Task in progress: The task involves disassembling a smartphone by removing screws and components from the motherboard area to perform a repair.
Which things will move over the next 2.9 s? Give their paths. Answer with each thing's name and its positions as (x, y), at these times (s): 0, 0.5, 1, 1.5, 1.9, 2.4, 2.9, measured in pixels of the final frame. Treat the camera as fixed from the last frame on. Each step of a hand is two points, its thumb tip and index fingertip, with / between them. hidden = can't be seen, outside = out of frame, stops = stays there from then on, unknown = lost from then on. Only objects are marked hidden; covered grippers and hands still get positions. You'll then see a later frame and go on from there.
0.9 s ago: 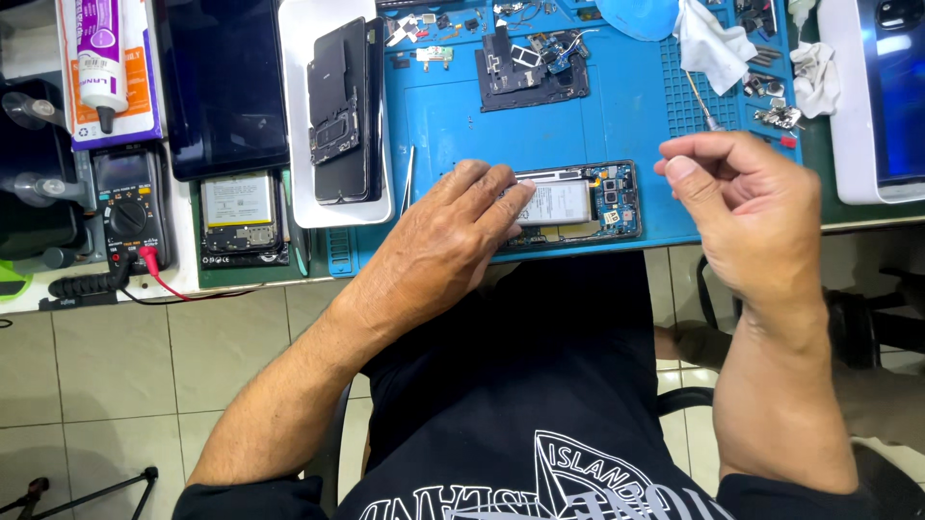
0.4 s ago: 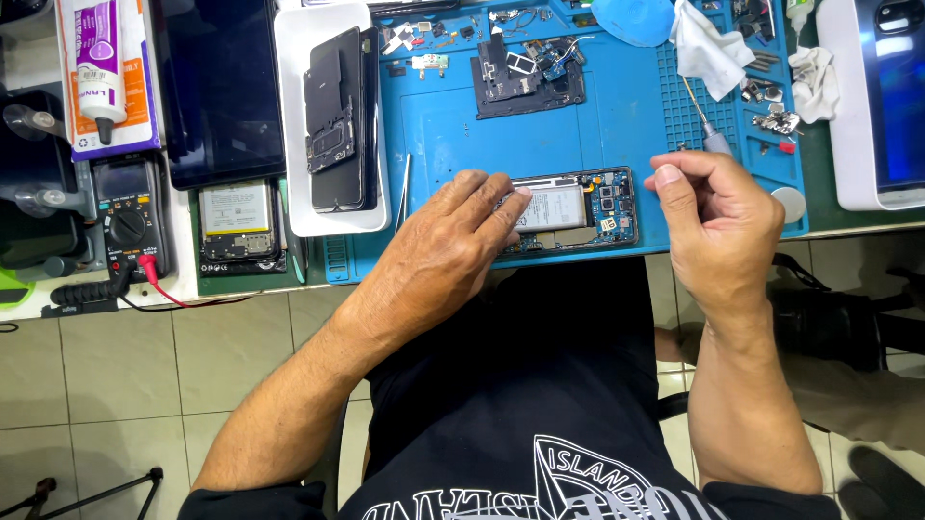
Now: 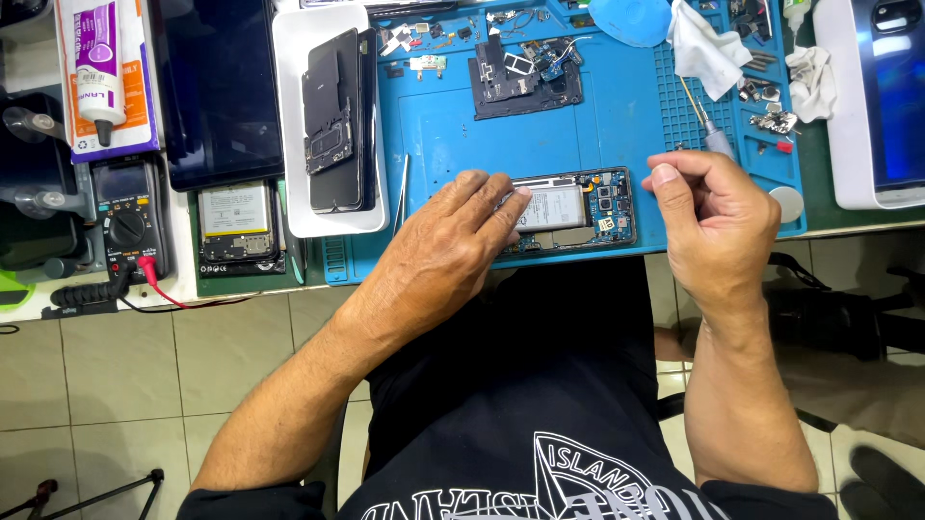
silver-white phone battery: (542, 209) (543, 208) (552, 200) (550, 167) (541, 148) stops
left hand: (512, 231)/(525, 190) (515, 229)/(527, 191) (518, 225)/(527, 188) (496, 141)/(513, 179) (468, 240)/(488, 241) (507, 328)/(516, 336) (516, 352)/(523, 354)
right hand: (663, 164)/(656, 159) (663, 164)/(657, 160) (667, 165)/(663, 148) (577, 141)/(565, 130) (561, 124)/(553, 116) (554, 130)/(554, 119) (561, 137)/(558, 106)

